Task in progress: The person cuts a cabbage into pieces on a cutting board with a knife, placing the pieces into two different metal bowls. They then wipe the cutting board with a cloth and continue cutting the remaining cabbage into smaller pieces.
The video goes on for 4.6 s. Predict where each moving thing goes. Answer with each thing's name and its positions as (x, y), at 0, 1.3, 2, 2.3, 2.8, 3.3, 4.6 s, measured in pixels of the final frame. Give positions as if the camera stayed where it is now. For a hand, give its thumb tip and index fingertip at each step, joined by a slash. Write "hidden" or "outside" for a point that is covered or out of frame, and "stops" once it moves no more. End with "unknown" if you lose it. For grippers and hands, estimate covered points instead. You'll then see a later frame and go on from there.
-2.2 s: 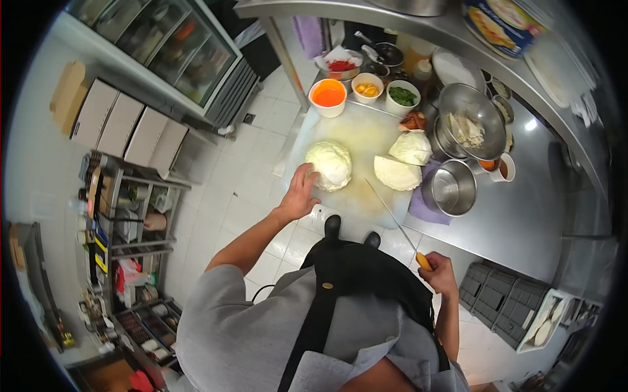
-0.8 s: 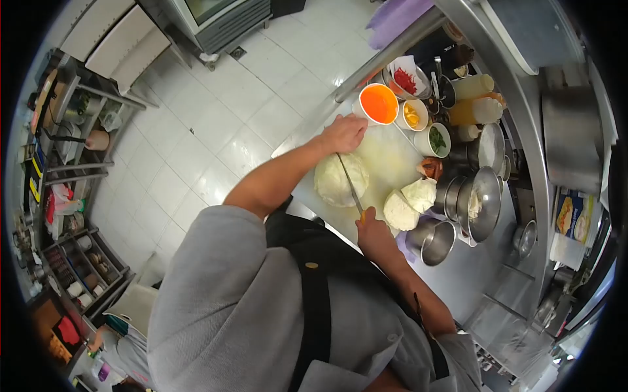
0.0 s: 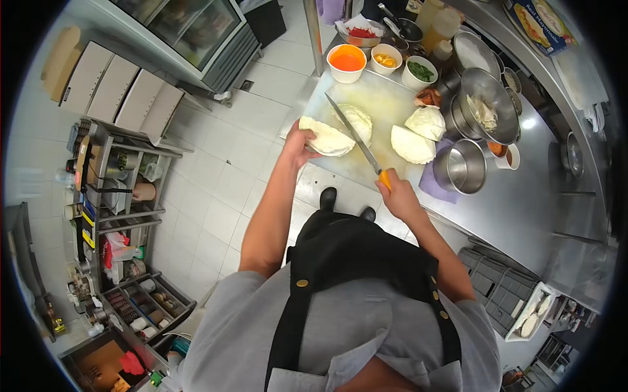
long knife with orange handle: (362, 146) (351, 142) (351, 164) (344, 153) (361, 156) (342, 138) (366, 173)
pale cabbage wedge: (327, 138) (326, 154) (387, 95) stops
pale green cabbage wedge: (357, 122) (357, 122) (357, 122) (364, 114) (325, 144) (325, 146) (429, 102)
left hand: (319, 135)/(309, 121) (330, 159)/(311, 141) (347, 115)/(366, 96) (353, 118)/(370, 98) (328, 134)/(333, 139) (328, 133)/(333, 138) (414, 114)/(434, 95)
right hand: (378, 183)/(387, 176) (372, 173)/(378, 165) (367, 202)/(375, 194) (356, 189)/(364, 181) (382, 196)/(390, 188) (370, 174)/(371, 169) (374, 201)/(381, 193)

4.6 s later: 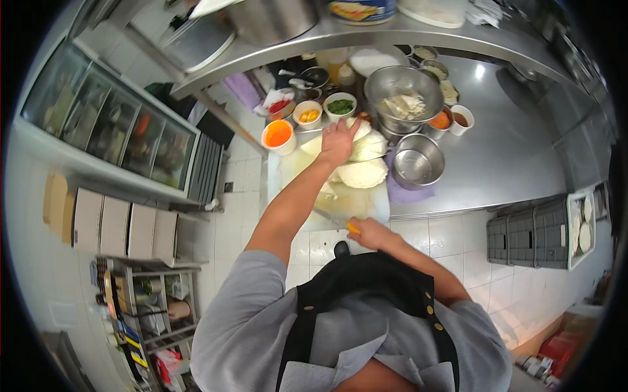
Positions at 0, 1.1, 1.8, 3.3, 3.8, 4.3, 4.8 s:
long knife with orange handle: (332, 219) (381, 210) (347, 219) (326, 202) (299, 204) (341, 208) (333, 250)
large steel mixing bowl: (403, 96) (270, 271) (310, 262) (300, 259) (274, 257) (310, 259) (293, 260)
pale green cabbage wedge: (357, 128) (344, 136) stops
small cabbage core piece: (334, 176) (334, 176) (334, 176) (334, 176) (334, 176) (334, 176) (291, 252)
triangular cabbage core piece: hidden (322, 182) (322, 182) (292, 176) (277, 233) (309, 245) hidden
left hand: (348, 147)/(355, 120) (257, 301)/(258, 299) (304, 281)/(304, 288) (296, 278)/(297, 284) (262, 275)/(263, 277) (304, 281)/(306, 281) (291, 281)/(292, 284)
right hand: (349, 237)/(353, 227) (390, 225)/(390, 212) (376, 242)/(380, 229) (358, 209)/(355, 199) (331, 205)/(327, 197) (364, 219)/(358, 207) (361, 256)/(354, 246)

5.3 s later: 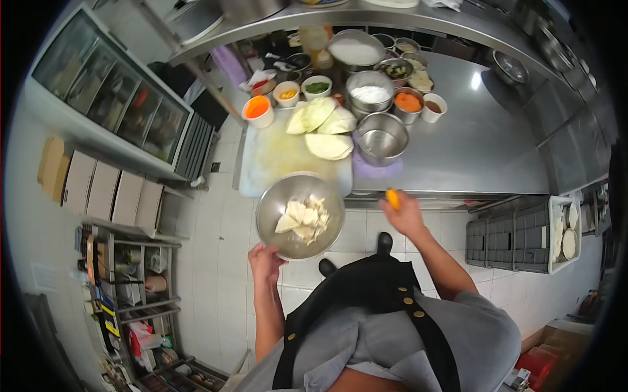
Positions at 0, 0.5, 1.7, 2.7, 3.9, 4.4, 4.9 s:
long knife with orange handle: (389, 192) (482, 181) (277, 227) (305, 169) stops
large steel mixing bowl: (299, 216) (372, 80) stops
small steel pot: (381, 138) (381, 138) (381, 138) (381, 138) (453, 137) (397, 134) (398, 133)
purple cloth: (373, 168) (373, 168) (292, 218) (260, 291) (414, 155) (372, 162) (372, 162)
cabbage quarter: (329, 146) (329, 146) (329, 146) (329, 146) (329, 146) (329, 146) (316, 140)
left hand: (277, 244)/(278, 242) (363, 110)/(351, 108) (286, 221)/(274, 220) (260, 304)/(251, 287) (411, 169)/(417, 154) (373, 205)/(370, 190) (355, 154)/(344, 135)
right hand: (383, 203)/(391, 199) (478, 211)/(478, 212) (323, 241)/(319, 231) (257, 278)/(254, 280) (467, 147)/(467, 144) (421, 131)/(423, 119) (400, 204)/(391, 185)

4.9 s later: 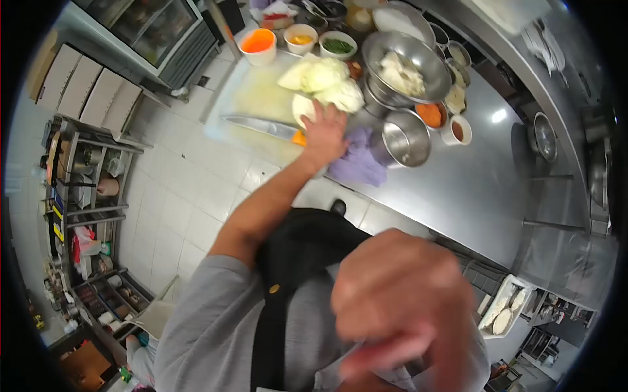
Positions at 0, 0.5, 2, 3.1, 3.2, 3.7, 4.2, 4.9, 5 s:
long knife with orange handle: (277, 129) (281, 130) (146, 119) (294, 141) (294, 139) (302, 132) (359, 158) (328, 185) (321, 183)
cabbage quarter: (306, 110) (260, 82) (129, 117) (224, 101) (236, 98) (262, 112) (292, 113) (304, 113) (304, 113)
left hand: (344, 143)/(341, 117) (277, 91)/(272, 78) (249, 213)/(256, 215) (258, 106)/(249, 90) (259, 104)/(249, 88) (271, 127)/(266, 100) (306, 125)/(280, 95) (335, 79)/(338, 52) (332, 68)/(336, 46)
right hand: (338, 358)/(335, 356) (309, 154)/(311, 136) unknown

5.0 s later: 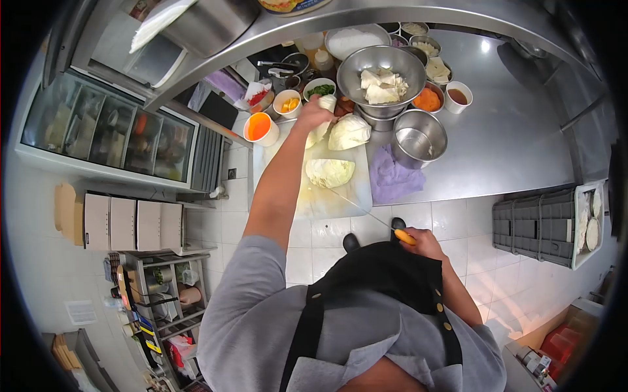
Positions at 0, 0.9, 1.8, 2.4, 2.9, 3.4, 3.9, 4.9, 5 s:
long knife with orange handle: (371, 215) (327, 194) (321, 197) (310, 192) (302, 193) (299, 194) (293, 185) (283, 187) (288, 186)
pale green cabbage wedge: (321, 118) (295, 200) (297, 188) stops
left hand: (327, 115)/(318, 95) (286, 195)/(268, 181) (282, 188)/(279, 183) stops
right hand: (403, 243)/(403, 235) (361, 217)/(364, 211) (353, 216)/(354, 205) (347, 217)/(346, 203) (340, 218)/(339, 204) (336, 218)/(339, 206) (323, 209)/(327, 198) (314, 208)/(318, 197) (315, 208)/(319, 196)

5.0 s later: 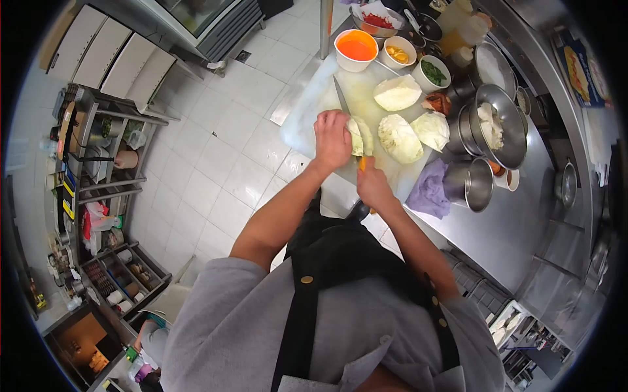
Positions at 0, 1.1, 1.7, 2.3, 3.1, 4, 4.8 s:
long knife with orange handle: (353, 132) (349, 129) (368, 158) (350, 128) (356, 148) (360, 150) (352, 146)
left hand: (346, 132)/(351, 118) (344, 127)/(346, 120) (343, 132)/(350, 118) (340, 124)/(342, 118) (338, 131)/(343, 118) (338, 144)/(333, 128) (338, 143)/(334, 127)
right hand: (358, 171)/(368, 162) (355, 168)/(363, 159) (379, 205)/(390, 195) (358, 167)/(367, 160) (368, 197)/(381, 187) (374, 194)/(385, 182) (369, 196)/(380, 186)

